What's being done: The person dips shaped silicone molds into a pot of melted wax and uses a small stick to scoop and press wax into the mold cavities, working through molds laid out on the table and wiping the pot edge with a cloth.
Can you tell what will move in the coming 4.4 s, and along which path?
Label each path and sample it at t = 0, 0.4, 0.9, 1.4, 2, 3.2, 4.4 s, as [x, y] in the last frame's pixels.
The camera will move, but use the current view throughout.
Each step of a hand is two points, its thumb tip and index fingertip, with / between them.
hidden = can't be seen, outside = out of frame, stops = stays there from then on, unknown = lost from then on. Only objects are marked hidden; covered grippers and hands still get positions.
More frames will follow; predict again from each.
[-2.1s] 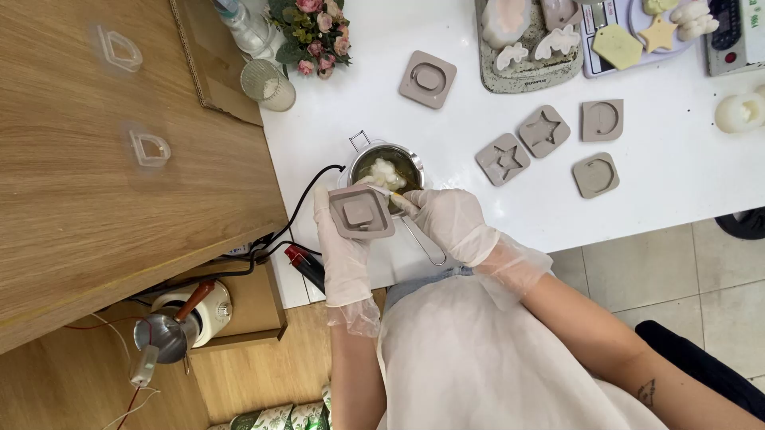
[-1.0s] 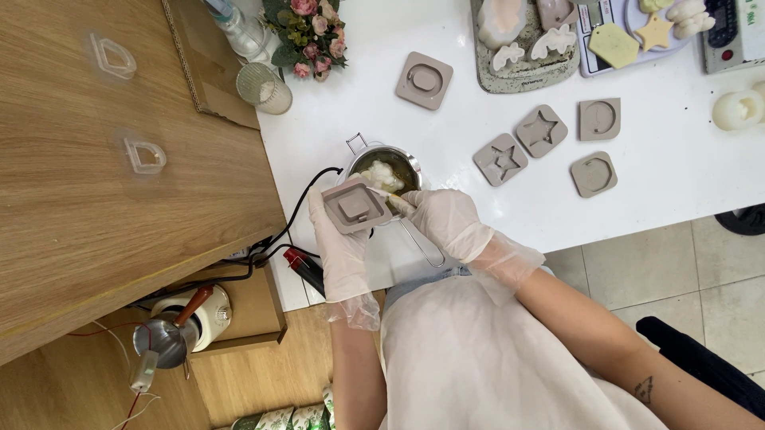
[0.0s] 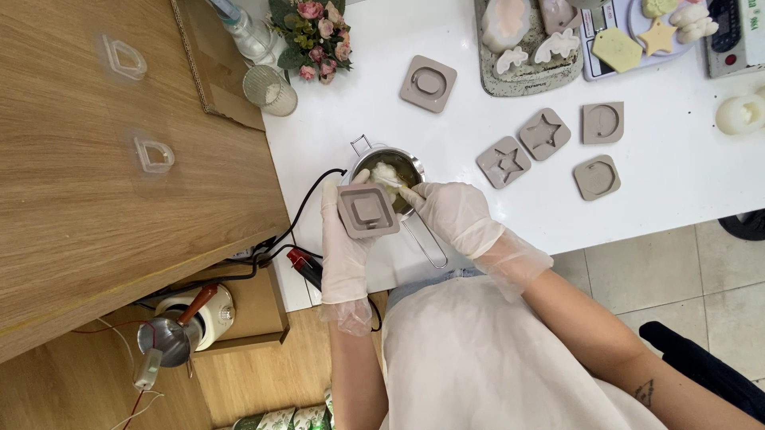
gray silicone mold with square cavity: [367, 210] [358, 207] [343, 213] [330, 250] [333, 255] [354, 223] [365, 222]
small scraper with yellow handle and white blade: [405, 191] [413, 190] [431, 172] [430, 219] [423, 211] [410, 223] [399, 206]
left hand: [325, 182]/[367, 173] [321, 184]/[353, 165] [300, 199]/[340, 183] [289, 234]/[338, 214] [293, 239]/[344, 217] [296, 210]/[357, 186] [326, 194]/[363, 191]
right hand: [405, 195]/[419, 204] [412, 199]/[418, 192] [433, 177]/[434, 187] [431, 223]/[449, 249] [421, 218]/[455, 226] [415, 235]/[404, 210] [404, 217]/[406, 206]

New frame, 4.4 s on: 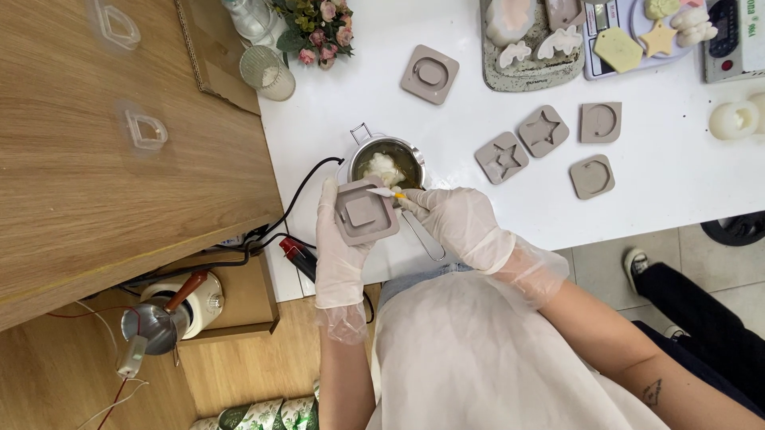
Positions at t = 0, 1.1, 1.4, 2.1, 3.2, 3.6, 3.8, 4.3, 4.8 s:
gray silicone mold with square cavity: [365, 211] [373, 194] [376, 192] [385, 192] [374, 199] [378, 200] [382, 200] [374, 201] [372, 209]
small scraper with yellow handle and white blade: [400, 196] [387, 187] [395, 183] [396, 185] [390, 189] [391, 190] [394, 188] [415, 181] [407, 190]
left hand: [326, 181]/[364, 179] [341, 179]/[368, 161] [349, 179]/[364, 161] [358, 178]/[367, 162] [339, 183]/[370, 172] [347, 179]/[366, 167] [349, 179]/[375, 169] [338, 179]/[365, 168] [323, 184]/[368, 178]
right hand: [405, 207]/[407, 197] [392, 198]/[400, 202] [397, 192]/[405, 197] [399, 193]/[405, 199] [394, 198]/[400, 202] [395, 199]/[402, 203] [398, 197]/[404, 202] [417, 187]/[423, 193] [411, 198]/[424, 203]

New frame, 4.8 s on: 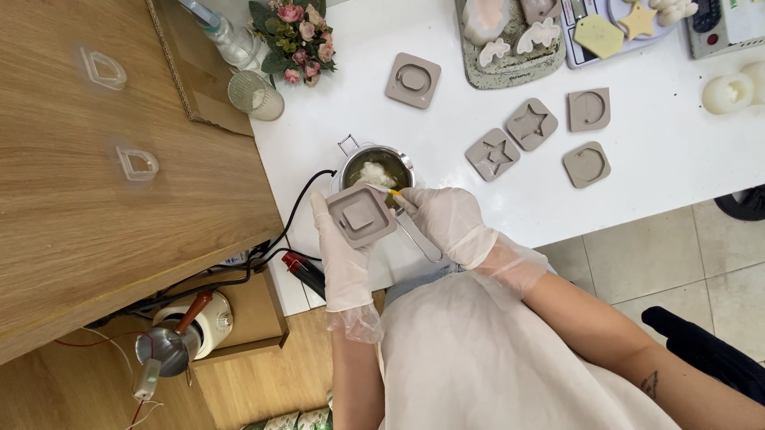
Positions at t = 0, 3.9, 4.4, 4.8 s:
small scraper with yellow handle and white blade: [396, 193] hidden [434, 160] [432, 166]

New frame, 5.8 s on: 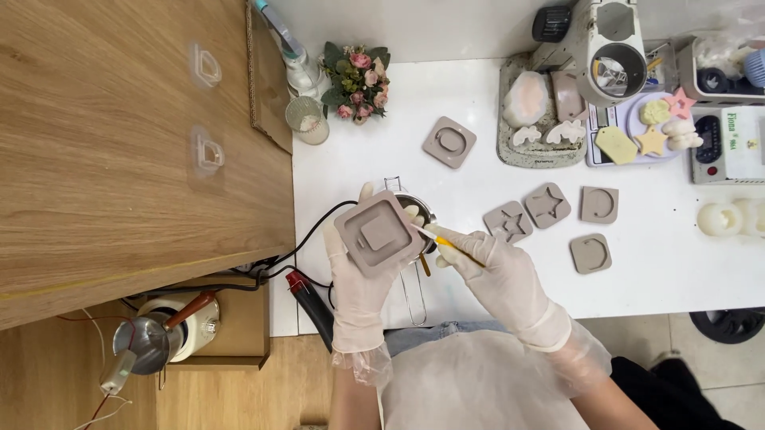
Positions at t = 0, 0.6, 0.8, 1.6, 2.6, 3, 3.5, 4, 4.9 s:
gray silicone mold with square cavity: [379, 233] [393, 236] [390, 243] [384, 249] [384, 251] [379, 249] [386, 233] [375, 234] [371, 238]
small scraper with yellow handle and white blade: [445, 241] [421, 256] [414, 260] [406, 260] [410, 263] [404, 254] [421, 235] [436, 247] [415, 245]
left hand: [318, 224]/[368, 188] [347, 218]/[395, 198] [348, 226]/[385, 210] [346, 236]/[380, 219] [348, 232]/[377, 224] [343, 233]/[370, 225] [370, 212]/[379, 210] [359, 216]/[368, 210] [334, 220]/[366, 207]
right hand: [447, 253]/[439, 229] [456, 270]/[415, 234] [453, 275]/[411, 241] [439, 278]/[405, 241] [446, 279]/[409, 247] [434, 272]/[404, 240] [433, 253]/[422, 226] [438, 247]/[445, 257] [422, 253]/[420, 237]

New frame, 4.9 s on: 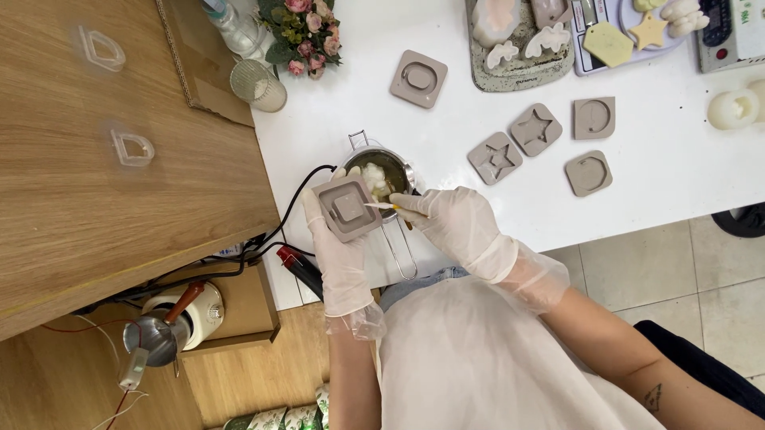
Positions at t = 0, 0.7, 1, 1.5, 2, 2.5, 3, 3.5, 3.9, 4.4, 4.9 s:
gray silicone mold with square cavity: [348, 207] [354, 210] [357, 209] [353, 205] [354, 205] [354, 210] [355, 211] [361, 212] stops
small scraper with yellow handle and white blade: [394, 207] [385, 214] [384, 207] [381, 222] [379, 220] [381, 213] [382, 212] [390, 212] [390, 215] [393, 214] [391, 208]
left hand: [303, 196]/[338, 174] [309, 202]/[342, 180] [312, 203]/[342, 183] [308, 201]/[337, 183] [315, 199]/[339, 179] [315, 204]/[341, 184] [316, 206]/[341, 187] [323, 206]/[345, 186] [324, 203]/[350, 184] stops
right hand: [403, 214]/[399, 197] [392, 219]/[382, 202] [392, 216]/[384, 201] [392, 227]/[384, 211] [395, 228]/[380, 211] [387, 221]/[387, 214] [389, 222]/[387, 213] [395, 220]/[392, 211] stops

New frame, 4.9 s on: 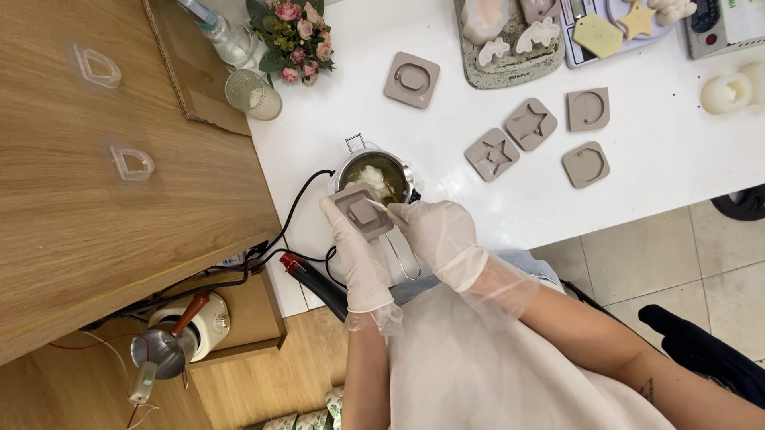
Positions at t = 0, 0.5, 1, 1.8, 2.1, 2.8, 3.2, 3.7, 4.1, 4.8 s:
small scraper with yellow handle and white blade: [390, 210] [389, 218] [405, 210] [390, 219] [393, 221] [402, 196] [398, 185] [398, 191] [403, 198] [394, 217]
left hand: [323, 203]/[352, 186] [324, 203]/[348, 187] [331, 184]/[358, 174] [349, 174]/[370, 175] [350, 178]/[371, 176] [344, 177]/[374, 169] [358, 184]/[376, 166] [363, 184]/[375, 167] [362, 182]/[377, 169] [364, 185]/[378, 173]
right hand: [393, 219]/[393, 212] [395, 222]/[395, 215] [426, 212]/[406, 196] [413, 218]/[382, 201] [408, 224]/[393, 212] [433, 197]/[398, 177] [425, 187]/[407, 170] [414, 194]/[413, 186] [418, 198]/[416, 194] [419, 222]/[417, 222]

